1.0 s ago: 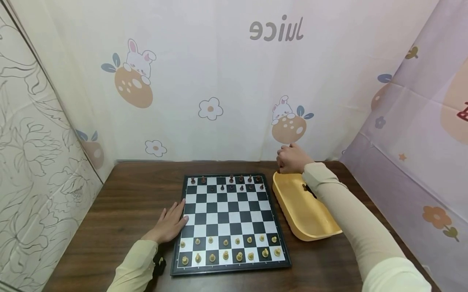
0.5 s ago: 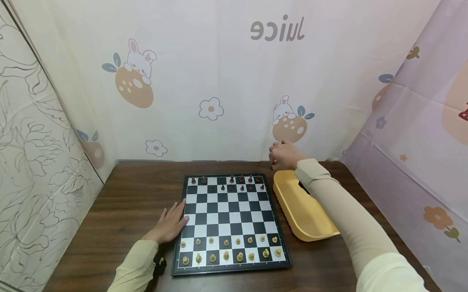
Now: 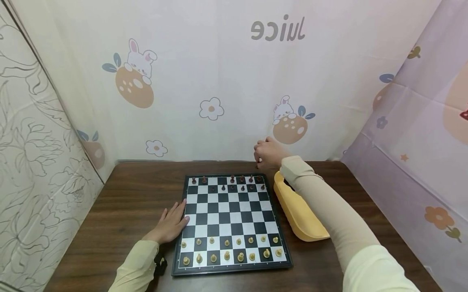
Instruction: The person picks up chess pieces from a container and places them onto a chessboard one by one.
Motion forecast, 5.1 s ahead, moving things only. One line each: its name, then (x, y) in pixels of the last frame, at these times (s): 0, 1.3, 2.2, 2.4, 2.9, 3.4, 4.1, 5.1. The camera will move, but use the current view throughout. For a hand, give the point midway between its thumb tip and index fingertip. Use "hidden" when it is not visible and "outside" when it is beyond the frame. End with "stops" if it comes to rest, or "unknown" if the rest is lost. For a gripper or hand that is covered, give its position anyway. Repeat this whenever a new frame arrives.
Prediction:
dark chess queen: (259, 163) (225, 174) (222, 179) stops
right hand: (265, 165) (233, 174) (230, 178) (230, 178) (231, 176) (236, 170) (256, 164) (297, 170)

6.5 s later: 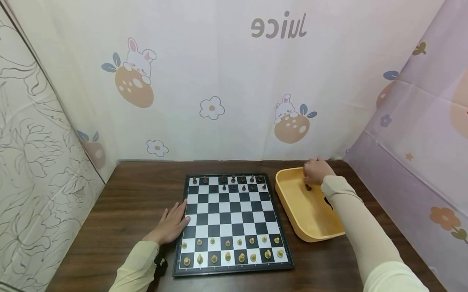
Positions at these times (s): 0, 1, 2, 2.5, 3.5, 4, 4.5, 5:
dark chess bishop: (309, 187) hidden hidden hidden (296, 176) (289, 169) (278, 166) (264, 167)
right hand: (315, 181) (313, 182) (310, 183) (310, 183) (309, 174) (299, 169) (286, 167) (273, 168)

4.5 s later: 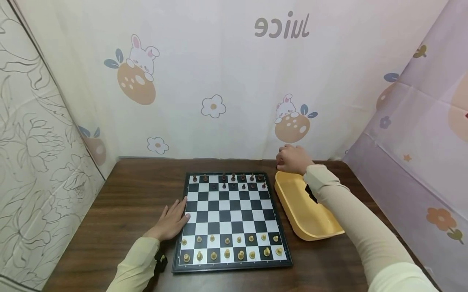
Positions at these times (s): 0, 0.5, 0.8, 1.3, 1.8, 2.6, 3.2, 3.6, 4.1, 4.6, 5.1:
dark chess bishop: (279, 165) (265, 166) (256, 165) (240, 166) (229, 166) (218, 171) (215, 178) stops
right hand: (287, 167) (273, 167) (263, 166) (247, 167) (236, 167) (224, 172) (222, 177) (221, 177) (223, 172) (236, 164) (257, 161)

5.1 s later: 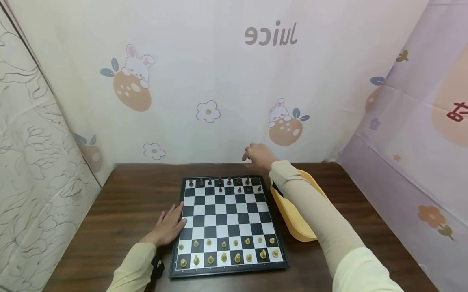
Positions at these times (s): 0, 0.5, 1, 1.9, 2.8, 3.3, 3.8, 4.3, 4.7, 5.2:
right hand: (251, 164) (273, 165) (294, 171) (306, 197) (308, 226) (315, 233) (322, 234) (333, 234) (331, 235) (307, 231)

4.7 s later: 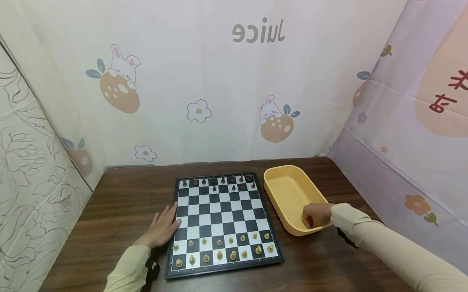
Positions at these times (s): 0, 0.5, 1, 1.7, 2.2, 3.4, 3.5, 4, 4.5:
dark chess pawn: hidden hidden hidden hidden (279, 200) (281, 191) (281, 190) (279, 187) (275, 183)
right hand: (323, 228) (300, 225) (289, 212) (283, 206) (286, 205) (289, 194) (289, 193) (288, 192) (283, 187)

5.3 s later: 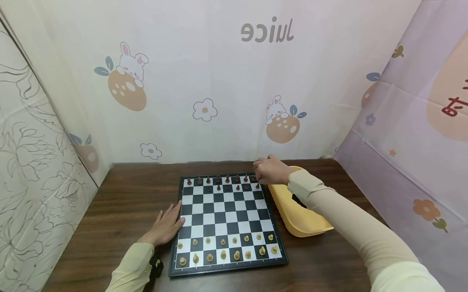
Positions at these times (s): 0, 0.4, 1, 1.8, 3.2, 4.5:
dark chess pawn: (259, 180) (247, 178) (233, 180) (212, 182) (195, 188) (198, 190)
right hand: (266, 183) (256, 181) (241, 184) (220, 183) (203, 190) (222, 181)

